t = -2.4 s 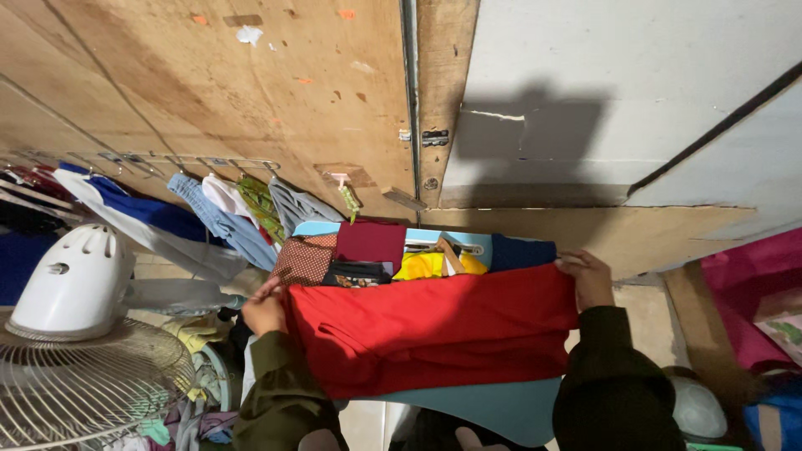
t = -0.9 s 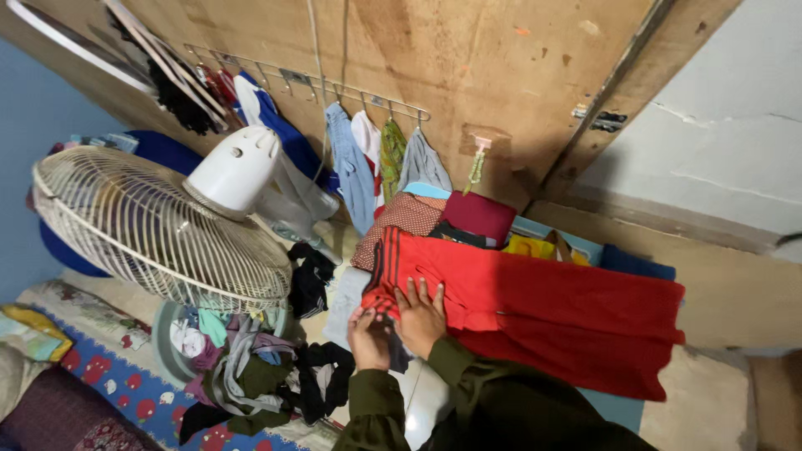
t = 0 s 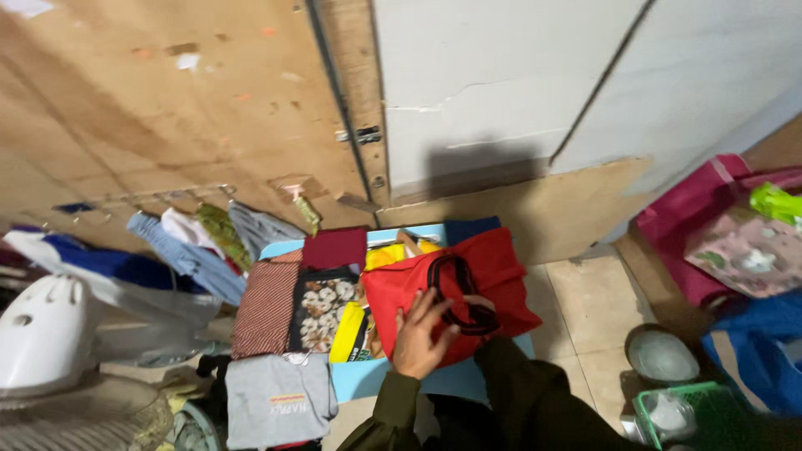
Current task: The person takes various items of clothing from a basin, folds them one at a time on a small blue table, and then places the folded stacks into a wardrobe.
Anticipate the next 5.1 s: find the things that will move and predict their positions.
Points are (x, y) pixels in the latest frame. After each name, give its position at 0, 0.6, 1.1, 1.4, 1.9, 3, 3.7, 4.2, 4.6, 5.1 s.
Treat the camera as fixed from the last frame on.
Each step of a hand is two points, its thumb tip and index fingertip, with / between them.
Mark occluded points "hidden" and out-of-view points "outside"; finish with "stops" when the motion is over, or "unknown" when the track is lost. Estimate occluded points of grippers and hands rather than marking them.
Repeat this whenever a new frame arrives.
red football jersey: (449, 294) (482, 298) (481, 299) (484, 296) (526, 283) (533, 268) (483, 278) stops
yellow and brown Roblox shirt: (370, 301) (370, 301) (370, 301) (370, 301) (370, 301) (370, 301) (419, 278) (381, 326) (383, 427) outside
left hand: (453, 327)/(447, 300) (424, 313)/(404, 284) (428, 333)/(411, 324) (440, 318)/(431, 297) (520, 295)/(515, 273) (504, 285)/(503, 241) (413, 313)/(394, 285) (329, 308)/(335, 311) (331, 340)/(336, 331) outside/(224, 409)
right hand: (459, 287)/(440, 281) (534, 287)/(530, 274) (451, 302)/(455, 272) (450, 302)/(452, 275) (528, 288)/(522, 278) (533, 283)/(531, 287) (440, 283)/(435, 256) (447, 271)/(434, 258) (452, 340)/(446, 302) (442, 370)/(428, 347)

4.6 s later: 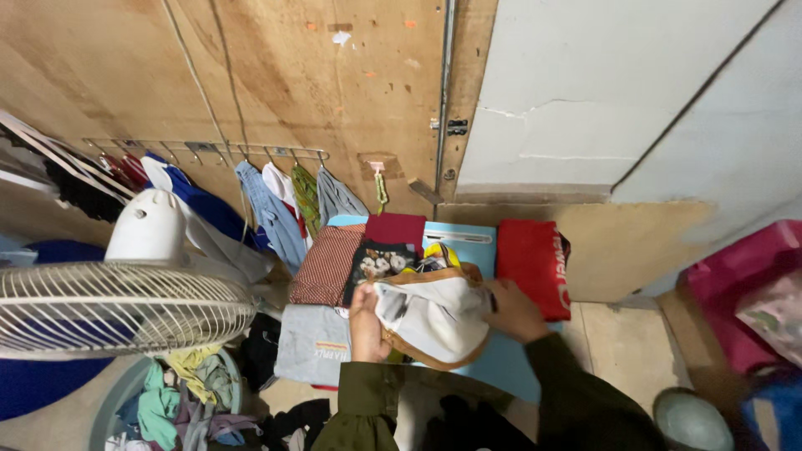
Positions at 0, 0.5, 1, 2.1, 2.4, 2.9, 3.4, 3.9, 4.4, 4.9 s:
yellow and brown Roblox shirt: (430, 316) (406, 357) (459, 340) (454, 336) (431, 406) (426, 412) (417, 210) (474, 265) (463, 273) (457, 284)
left hand: (371, 288)/(377, 282) (318, 357)/(287, 299) (317, 307)/(329, 291) (388, 240)/(398, 216) (484, 394)/(437, 336) (314, 386)/(309, 371) (281, 206)/(273, 178) (362, 329)/(373, 316) (363, 278)/(367, 268) (364, 342)/(358, 337)
right hand: (481, 315)/(481, 278) (469, 334)/(457, 315) (599, 283)/(594, 254) (549, 310)/(546, 301) (460, 353)/(456, 321) (514, 317)/(507, 285) (658, 134)/(655, 129) (637, 315)/(628, 308) (572, 257)/(567, 257) (567, 317)/(561, 285)

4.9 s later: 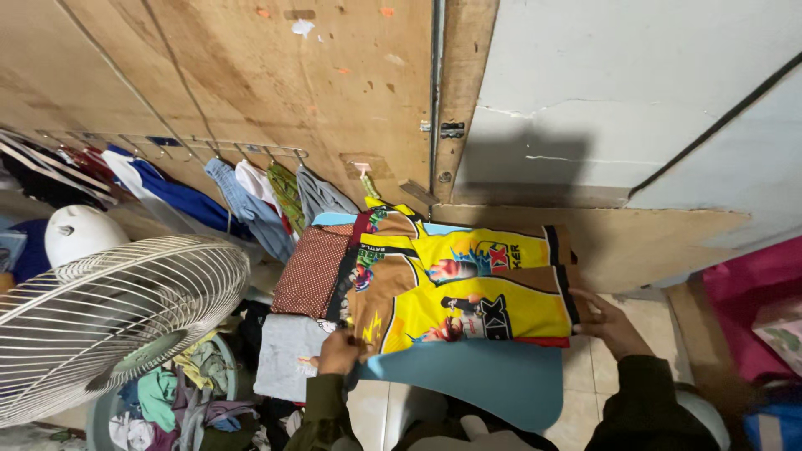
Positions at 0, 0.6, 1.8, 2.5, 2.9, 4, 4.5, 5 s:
yellow and brown Roblox shirt: (461, 286) (455, 190) (450, 272) (479, 292) (474, 290) (469, 292) (459, 292) (469, 286)
left hand: (365, 342)/(359, 337) (284, 195)/(286, 189) (332, 313)/(320, 321) (391, 225)/(378, 223) (368, 228)/(369, 223) (351, 254)/(348, 248) (354, 264)/(346, 266) (361, 273)/(356, 269)
right hand: (579, 325)/(574, 290) (644, 206)/(642, 195) (583, 315)/(586, 301) (558, 243)/(565, 248) (587, 232)/(586, 224) (579, 255)/(584, 236) (571, 248)/(576, 239) (409, 253)/(411, 243)

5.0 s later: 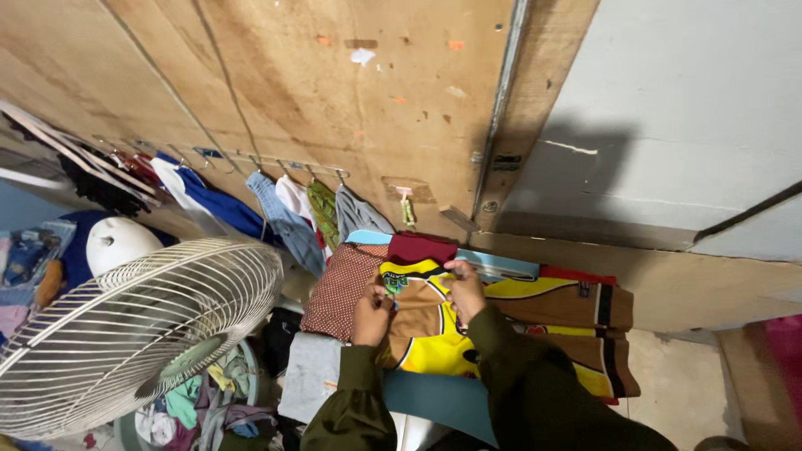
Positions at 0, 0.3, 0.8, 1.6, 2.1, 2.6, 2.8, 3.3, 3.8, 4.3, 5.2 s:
yellow and brown Roblox shirt: (501, 326) (480, 333) (483, 343) (619, 352) (630, 345) (681, 346) (735, 351) outside (695, 359) (640, 372) (472, 328)
left hand: (390, 298)/(385, 293) (383, 323)/(365, 320) (378, 324)/(380, 323) (558, 348)/(558, 337) (500, 324)/(506, 327) (488, 316)/(498, 314) (497, 308)/(508, 310) (592, 331)/(591, 322) (584, 335)/(580, 323) (495, 315)/(496, 291) (393, 362)/(369, 351)
right hand: (441, 283)/(444, 272) (450, 320)/(454, 303) (401, 345)/(397, 303) (588, 328)/(565, 323) (643, 343)/(637, 325) (518, 333)/(532, 303) (547, 330)/(551, 306) (612, 333)/(604, 322) (604, 333)/(608, 342) (523, 334)/(511, 328) (457, 315)/(461, 293)

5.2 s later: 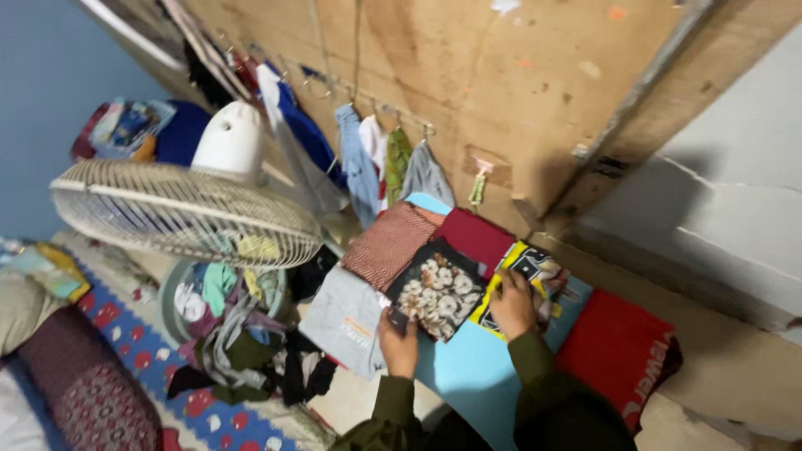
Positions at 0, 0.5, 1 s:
yellow and brown Roblox shirt: (526, 288) (430, 289) (430, 289)
black floral folded garment: (437, 291) (422, 303) (439, 278)
left hand: (413, 320)/(391, 305) (418, 318)/(396, 312) (431, 315)/(393, 302)
right hand: (485, 289)/(493, 268) (434, 297)/(437, 286) (453, 272)/(448, 260)

